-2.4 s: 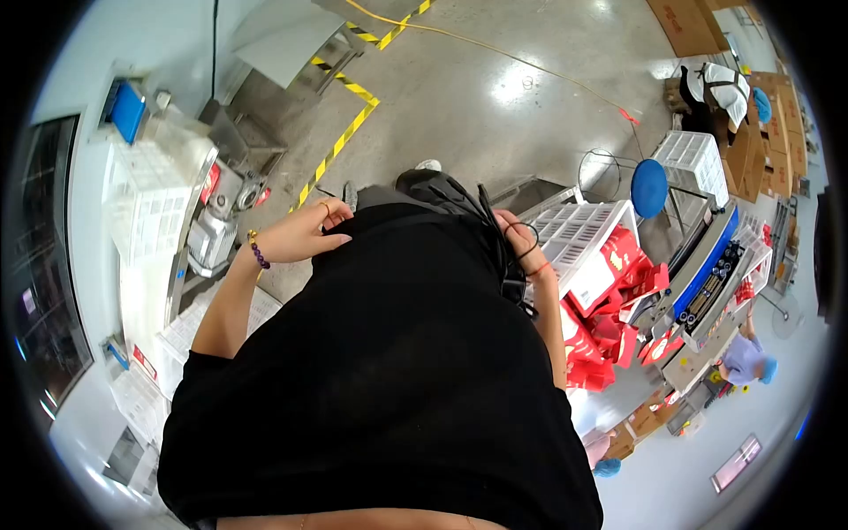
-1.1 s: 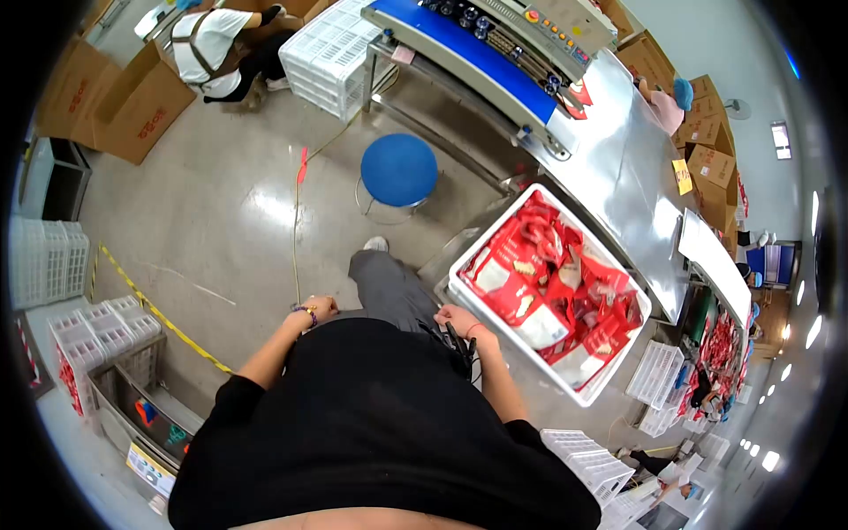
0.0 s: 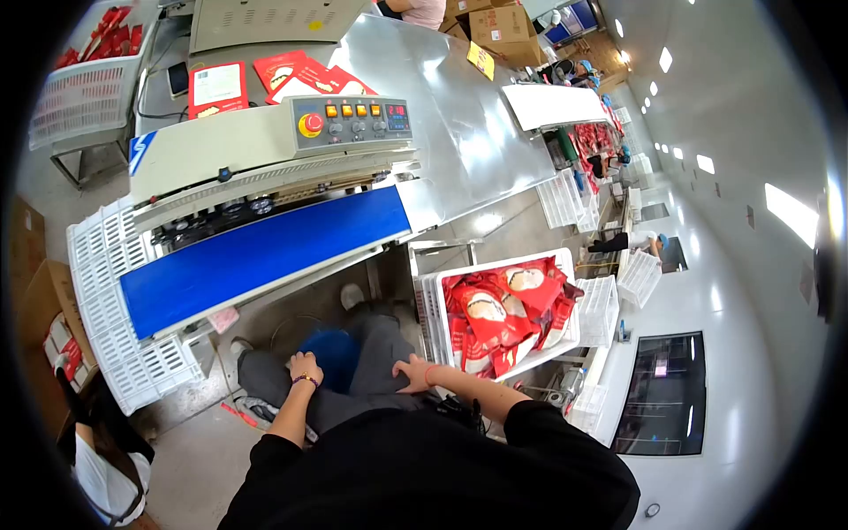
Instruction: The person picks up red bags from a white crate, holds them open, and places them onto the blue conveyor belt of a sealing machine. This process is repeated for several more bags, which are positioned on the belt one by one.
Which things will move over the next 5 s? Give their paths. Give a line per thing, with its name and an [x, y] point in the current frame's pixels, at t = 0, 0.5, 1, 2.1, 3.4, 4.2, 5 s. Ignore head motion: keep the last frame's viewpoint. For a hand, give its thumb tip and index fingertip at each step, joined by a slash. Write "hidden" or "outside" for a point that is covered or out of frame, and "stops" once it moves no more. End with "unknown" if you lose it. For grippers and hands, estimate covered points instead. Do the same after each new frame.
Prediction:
red snack bag: [489, 315] [489, 315] [489, 315] [460, 302] [397, 250] [427, 210] [373, 212]
left hand: [313, 364]/[311, 355] [320, 343]/[318, 331] [313, 319]/[306, 307] [426, 319]/[437, 276] [387, 252]/[389, 248] [406, 187]/[400, 199] [344, 201]/[335, 200]
right hand: [398, 391]/[394, 370] [388, 321]/[380, 301] [372, 317]/[375, 300] [478, 274]/[473, 269] [427, 251]/[426, 243] [459, 191]/[455, 190] [410, 177]/[410, 173]

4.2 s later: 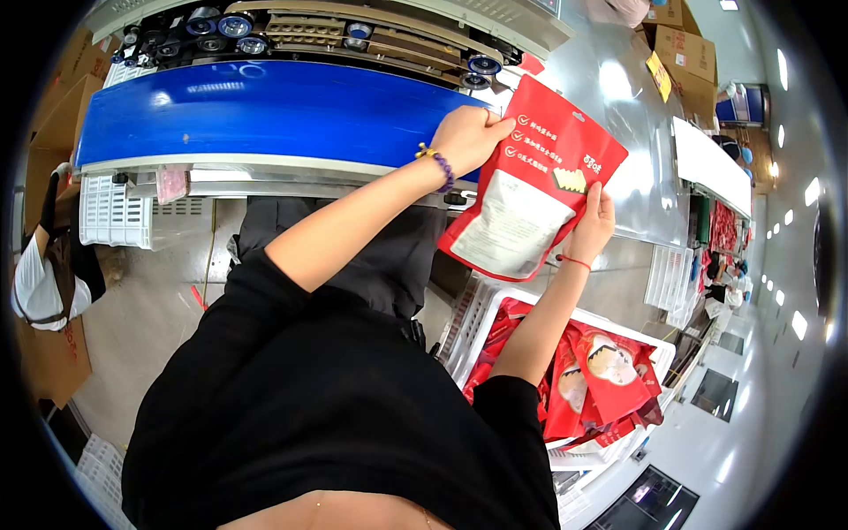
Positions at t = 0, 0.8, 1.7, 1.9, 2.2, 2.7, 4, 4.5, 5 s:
white plastic crate of red bags: [570, 371] [570, 371] [570, 371] [570, 371] [551, 393] [540, 391] [571, 382] stops
red snack bag: [533, 183] [446, 146] [233, 117] [233, 117] [233, 117] [233, 117] [233, 117] [233, 117] hidden
red snack bag: [613, 371] [613, 371] [613, 371] [613, 371] [613, 371] [613, 371] [499, 356] [483, 236] [499, 169]
left hand: [512, 121]/[495, 139] [370, 74]/[367, 79] [390, 297]/[397, 291] [391, 305]/[397, 295] [390, 264]/[389, 270] [338, 275]/[336, 266] [455, 343]/[481, 299] [463, 155]/[457, 150] [456, 86]/[455, 96]
right hand: [598, 182]/[591, 179] [528, 114]/[531, 113] [599, 464]/[600, 464] [555, 480]/[543, 487] [561, 452]/[553, 446] [563, 447]/[559, 444] [541, 377]/[559, 369] [560, 225]/[559, 225] [561, 138]/[574, 151]

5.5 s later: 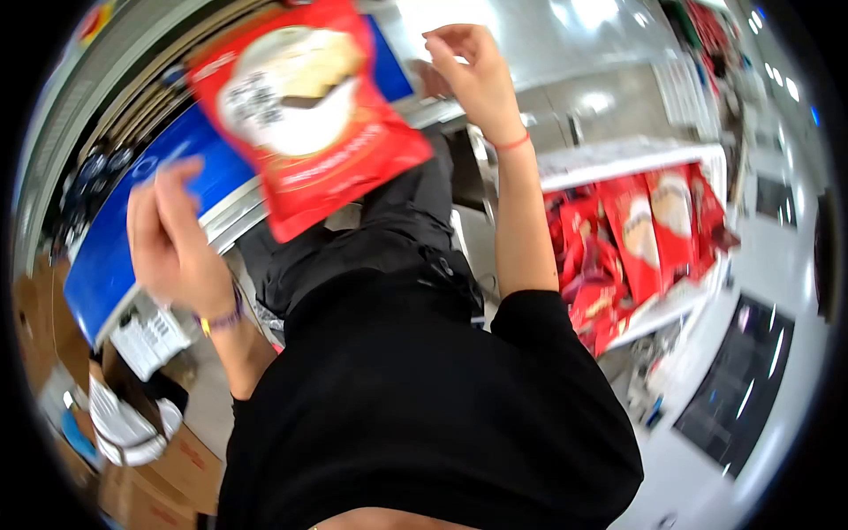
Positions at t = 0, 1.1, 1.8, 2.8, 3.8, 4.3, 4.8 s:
red snack bag: [708, 219] [737, 216] [377, 193] [428, 65] [253, 126] [58, 347] [58, 347]
left hand: [168, 173]/[192, 166] [458, 229]/[463, 229] [362, 194]/[336, 169] [362, 43]/[365, 58] [279, 43]/[289, 54] [352, 186]/[362, 188] [489, 205]/[499, 200]
right hand: [433, 45]/[442, 34] [740, 220]/[744, 223] [528, 166]/[638, 58] [516, 47]/[508, 41] outside [559, 81]/[577, 66] [692, 219]/[696, 214]

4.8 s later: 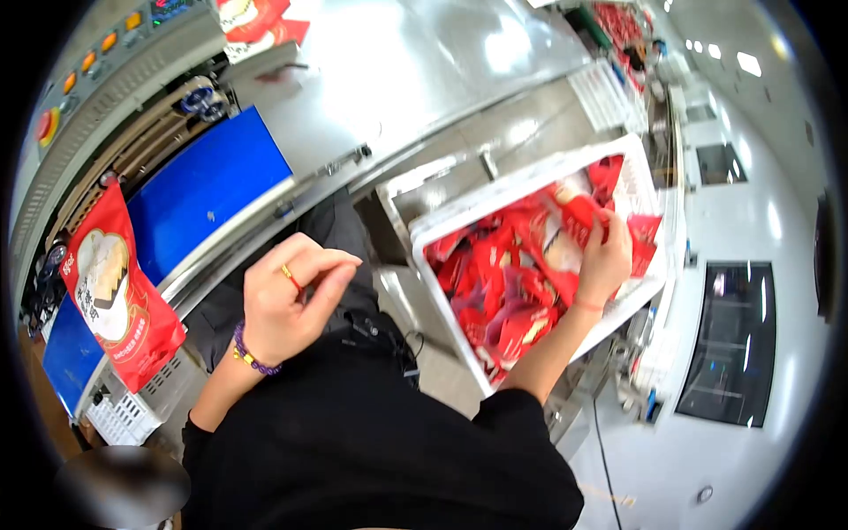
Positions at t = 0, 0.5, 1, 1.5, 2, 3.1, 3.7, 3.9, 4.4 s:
red snack bag: [586, 215] [337, 298] [266, 237] [260, 197] [287, 152] [170, 247] stops
red snack bag: hidden hidden hidden hidden hidden [602, 190] [617, 210] [421, 269] [186, 292]
left hand: [343, 264]/[348, 258] [312, 282]/[286, 240] [220, 262]/[200, 241] [206, 196]/[229, 196] [237, 119]/[248, 127] [285, 256]/[293, 265] [350, 260]/[352, 226] [342, 301]/[297, 162] [216, 280]/[203, 265]
right hand: [602, 217]/[604, 210] [345, 274]/[373, 251] [334, 202]/[325, 178] [382, 177]/[358, 133] [370, 68]/[377, 66] [590, 179]/[611, 166] [655, 237]/[656, 234] [529, 266]/[524, 265] [283, 256]/[282, 202]

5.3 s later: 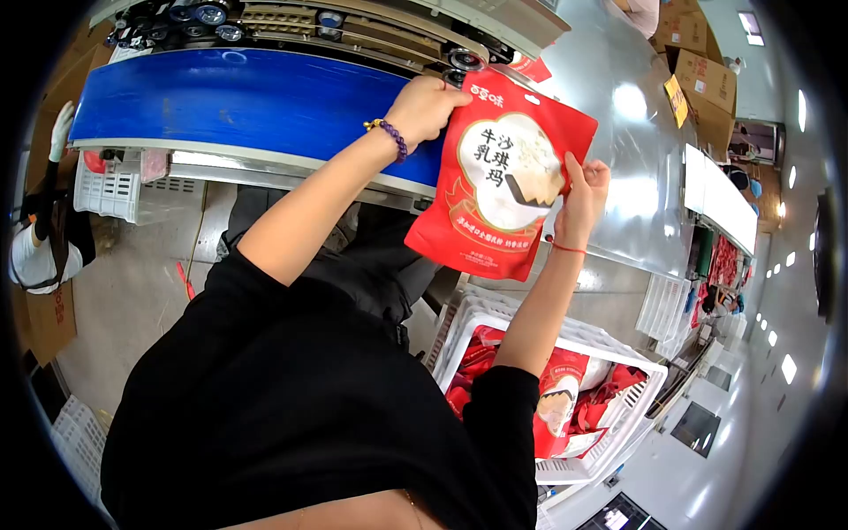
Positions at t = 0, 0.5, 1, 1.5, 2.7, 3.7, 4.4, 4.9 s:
red snack bag: [504, 175] [367, 132] [392, 179] [392, 179] [392, 179] hidden hidden hidden
red snack bag: [556, 401] [556, 401] [569, 382] [569, 388] [485, 221] [376, 141] [312, 180] [312, 180]
red snack bag: hidden hidden [502, 432] [502, 432] [502, 432] hidden [487, 431] [546, 362]
left hand: [469, 93]/[469, 104] [327, 48]/[325, 64] [461, 280]/[464, 290] [468, 312]/[490, 304] [434, 150]/[428, 147] [317, 64]/[325, 77] [462, 321]/[462, 325] [440, 365]/[502, 290]
right hand: [573, 152]/[587, 161] [500, 105]/[511, 115] [570, 382]/[593, 380] [569, 399]/[591, 390] [547, 236]/[547, 229] [494, 109]/[511, 123] [521, 423]/[534, 424] [582, 381]/[577, 386]

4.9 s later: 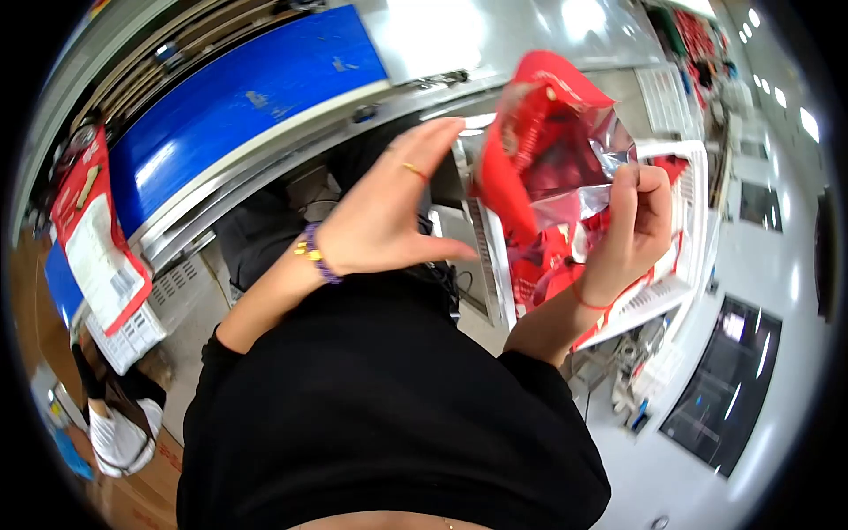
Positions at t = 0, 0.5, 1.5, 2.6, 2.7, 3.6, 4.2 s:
red snack bag: [550, 148] [330, 111] [346, 54] [319, 188] [319, 188] [319, 188] hidden
red snack bag: hidden [536, 324] hidden [568, 281] [565, 274] [400, 71] [356, 20]
left hand: [466, 240]/[469, 123] [360, 128]/[349, 91] [270, 12]/[277, 30] [498, 280]/[510, 308] [447, 266]/[481, 261] [331, 50]/[349, 61] outside/[299, 6]
right hand: [621, 170]/[619, 177] [444, 109]/[453, 86] outside [588, 266]/[599, 252] [595, 249]/[594, 246] [502, 58]/[493, 46] outside

